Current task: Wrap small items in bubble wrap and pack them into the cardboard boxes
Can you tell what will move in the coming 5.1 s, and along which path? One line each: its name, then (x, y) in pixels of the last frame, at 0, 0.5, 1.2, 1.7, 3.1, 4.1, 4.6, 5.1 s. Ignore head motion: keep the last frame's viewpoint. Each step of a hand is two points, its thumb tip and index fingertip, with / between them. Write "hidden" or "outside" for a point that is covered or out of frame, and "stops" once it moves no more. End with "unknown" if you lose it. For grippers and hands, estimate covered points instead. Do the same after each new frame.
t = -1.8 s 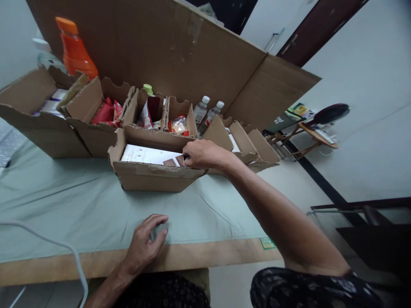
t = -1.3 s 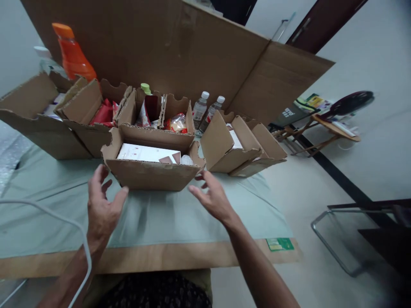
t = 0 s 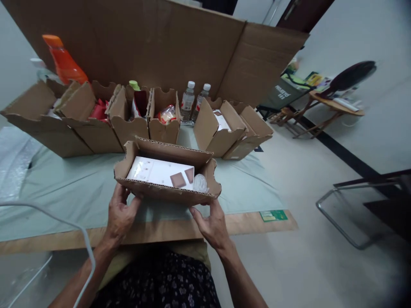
cardboard box with white carton: (167, 175) (171, 175) (209, 158) (202, 147) (196, 120) stops
cardboard box with rice cracker packet: (164, 115) (164, 115) (164, 115) (164, 115) (172, 148) (158, 154) (163, 149) (158, 144)
bubble wrap roll: (200, 183) (202, 183) (210, 180) hidden hidden hidden hidden hidden
left hand: (142, 191)/(135, 176) (147, 194)/(136, 180) (193, 200)/(193, 173) (185, 176)/(182, 163) (147, 185)/(138, 172) (135, 180)/(126, 165) (103, 198)/(104, 185) (133, 186)/(123, 162)
right hand: (195, 206)/(199, 193) (203, 206)/(212, 163) (209, 196)/(233, 181) (195, 191)/(195, 176) (183, 180)/(174, 179) (178, 175)/(182, 170) (180, 176)/(187, 169) (176, 167)/(184, 171)

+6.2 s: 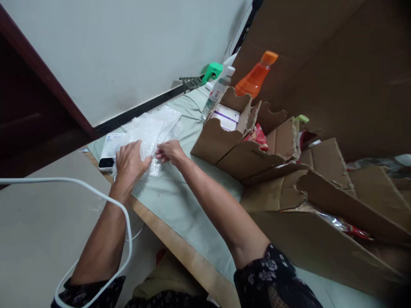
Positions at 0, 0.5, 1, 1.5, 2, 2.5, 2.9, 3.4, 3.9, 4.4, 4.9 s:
bubble wrap sheet: (156, 150) (163, 147) (210, 236) (227, 266) (221, 263) (221, 269) (236, 267) (224, 249) (227, 256) (225, 252) (222, 243)
left hand: (149, 155)/(142, 142) (144, 154)/(145, 145) (173, 205)/(165, 182) (205, 240)/(207, 221) (202, 238)/(206, 222) (203, 281)/(221, 272) outside/(227, 262) (210, 261)/(213, 230) outside/(230, 283) (222, 287)/(224, 264) (217, 264)/(216, 243)
right hand: (157, 147)/(158, 147) (170, 140)/(170, 136) (233, 248)/(226, 244) outside/(256, 286) outside outside outside/(247, 300) outside/(238, 293) (241, 297)/(228, 279) (235, 287)/(225, 271) (229, 271)/(222, 255)

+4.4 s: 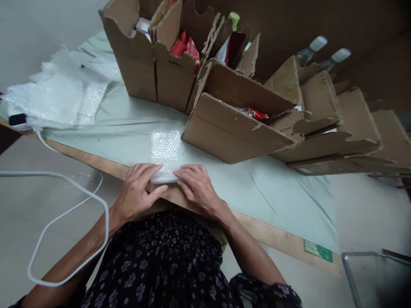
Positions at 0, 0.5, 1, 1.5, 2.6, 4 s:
cardboard box with rice cracker packet: (239, 115) (239, 115) (239, 115) (239, 115) (248, 111) (238, 139)
bubble wrap sheet: (166, 159) (165, 155) (163, 156) (187, 184) hidden (265, 167)
left hand: (162, 179)/(164, 166) (159, 168)/(159, 156) (157, 160)/(152, 149) (181, 183)/(179, 176) (219, 133)/(235, 111) (201, 149)/(191, 123)
right hand: (178, 179)/(170, 173) (175, 173)/(168, 165) (175, 167)/(168, 158) (193, 194)/(194, 170) unknown

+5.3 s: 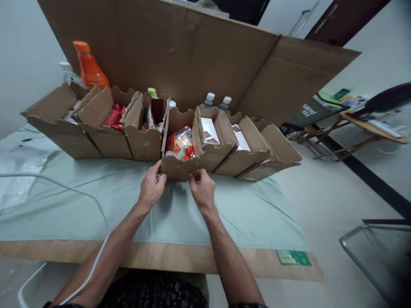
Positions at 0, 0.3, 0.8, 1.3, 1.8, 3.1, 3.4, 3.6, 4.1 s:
cardboard box with rice cracker packet: (180, 145) (183, 141) (182, 122) stops
cardboard box with red-and-white snack bag: (146, 127) (146, 127) (146, 127) (142, 128) (161, 213) hidden (174, 168) (173, 169) (177, 168)
left hand: (167, 179)/(165, 164) (166, 169)/(163, 160) (159, 189)/(160, 176) (122, 205)/(127, 196) (118, 224)/(111, 193) unknown
right hand: (191, 179)/(193, 180) (178, 179)/(176, 172) (174, 170)/(174, 160) (152, 143)/(151, 142) (226, 243)/(233, 217) unknown

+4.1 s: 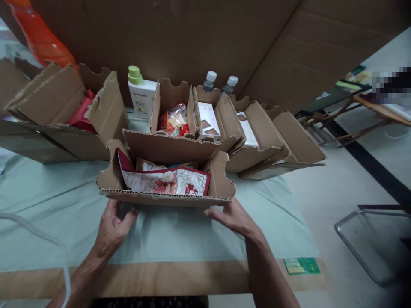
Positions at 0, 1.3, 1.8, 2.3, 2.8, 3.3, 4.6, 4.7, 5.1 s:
cardboard box with red-and-white snack bag: (167, 174) (190, 162) stops
bubble wrap sheet: hidden hidden outside outside (29, 241) (145, 240) (120, 229) (118, 231) (122, 235)
left hand: (137, 207)/(129, 190) (47, 241)/(49, 225) (33, 244)/(33, 232) (43, 240)/(42, 227) (8, 261)/(20, 242) (120, 243)/(120, 226) (106, 261)/(105, 234) (109, 272)/(109, 246) (106, 251)/(113, 237)
right hand: (202, 209)/(202, 185) outside outside outside (79, 251)/(75, 228) (180, 287)/(173, 279) (136, 256)/(123, 252) (136, 252)/(123, 249) (135, 249)/(130, 241)

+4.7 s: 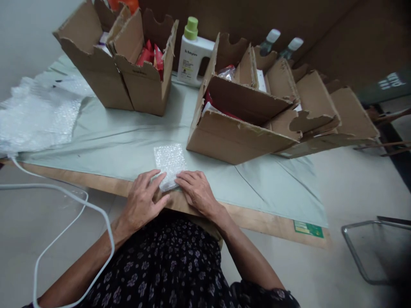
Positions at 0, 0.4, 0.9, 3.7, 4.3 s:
cardboard box with red-and-white snack bag: (241, 122) (241, 122) (241, 122) (185, 155) (172, 140)
bubble wrap sheet: (170, 168) (174, 170) (171, 169) (193, 142) (171, 127)
left hand: (166, 190)/(167, 174) (163, 178)/(166, 171) (158, 176)/(155, 167) (165, 178)/(150, 155) (163, 175)/(139, 153)
right hand: (182, 186)/(172, 182) (186, 180)/(180, 175) (180, 175)/(175, 171) (224, 180)/(230, 158) (206, 146)/(212, 122)

